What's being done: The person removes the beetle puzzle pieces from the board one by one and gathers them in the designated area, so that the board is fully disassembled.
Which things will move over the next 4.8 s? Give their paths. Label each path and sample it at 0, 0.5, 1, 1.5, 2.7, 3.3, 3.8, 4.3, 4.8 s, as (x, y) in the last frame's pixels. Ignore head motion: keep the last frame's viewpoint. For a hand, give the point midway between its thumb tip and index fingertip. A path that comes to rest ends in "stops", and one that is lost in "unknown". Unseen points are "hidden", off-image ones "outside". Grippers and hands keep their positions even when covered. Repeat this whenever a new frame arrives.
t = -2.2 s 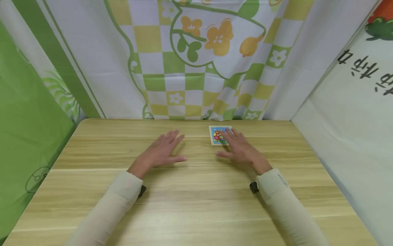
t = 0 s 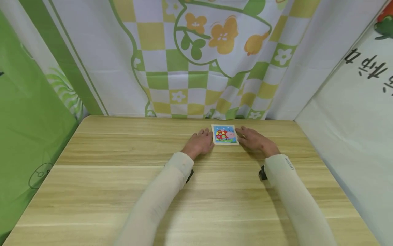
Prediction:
square wooden beetle puzzle board: (225, 135) (223, 136) (220, 140) (212, 146) (193, 154) stops
blue sky corner puzzle piece: (231, 128) (230, 131) (227, 134) (219, 139) (200, 146) stops
blue and red puzzle piece: (223, 129) (223, 131) (219, 134) (212, 139) (193, 147) stops
blue corner puzzle piece with yellow tab: (217, 129) (216, 131) (213, 134) (205, 139) (185, 147) stops
left hand: (215, 137) (214, 138) (210, 142) (203, 147) (183, 157) (182, 158) (182, 158) (189, 157) (196, 160)

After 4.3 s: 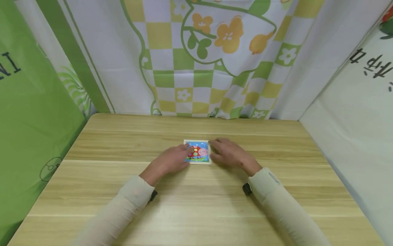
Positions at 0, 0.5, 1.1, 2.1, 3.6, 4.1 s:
blue sky corner puzzle piece: (204, 145) (204, 145) (204, 145) (204, 145) (205, 143) (222, 140)
right hand: (212, 148) (209, 148) (208, 148) (209, 148) (211, 140) (226, 136)

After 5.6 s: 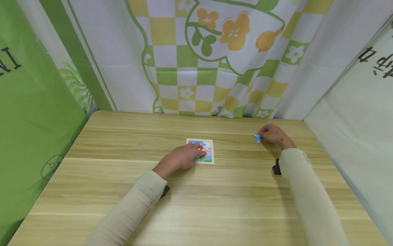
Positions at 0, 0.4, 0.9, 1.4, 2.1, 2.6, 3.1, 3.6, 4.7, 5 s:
right hand: (260, 134) (260, 133) (258, 132) (231, 137) (211, 143) (208, 143) (208, 143) (208, 141) stops

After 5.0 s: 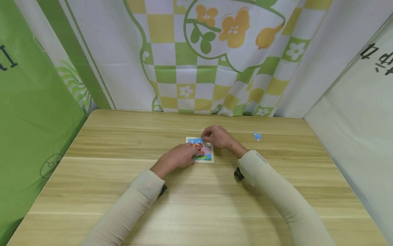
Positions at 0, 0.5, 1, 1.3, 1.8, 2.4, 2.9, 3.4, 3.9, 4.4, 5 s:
blue and red puzzle piece: (199, 141) (199, 142) (204, 139) (213, 137) (233, 136) (241, 135) stops
right hand: (205, 139) (205, 140) (210, 135) (219, 133) (238, 132) (246, 132) (246, 132) (246, 131) (240, 133) (227, 135) (208, 142)

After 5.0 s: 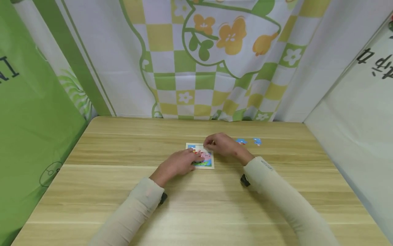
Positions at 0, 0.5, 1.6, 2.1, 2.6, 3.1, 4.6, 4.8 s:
right hand: (208, 147) (201, 148) (199, 148) (197, 142) stops

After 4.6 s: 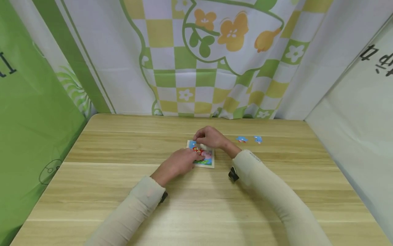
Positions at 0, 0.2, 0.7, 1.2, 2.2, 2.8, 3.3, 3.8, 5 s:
blue corner puzzle piece with yellow tab: (193, 144) (192, 144) (192, 145) (193, 145) (193, 144) (194, 140) (211, 138) (223, 138) (227, 137)
right hand: (198, 141) (198, 141) (195, 142) (197, 144) (197, 141) (198, 137) (214, 134) (226, 132) (229, 134)

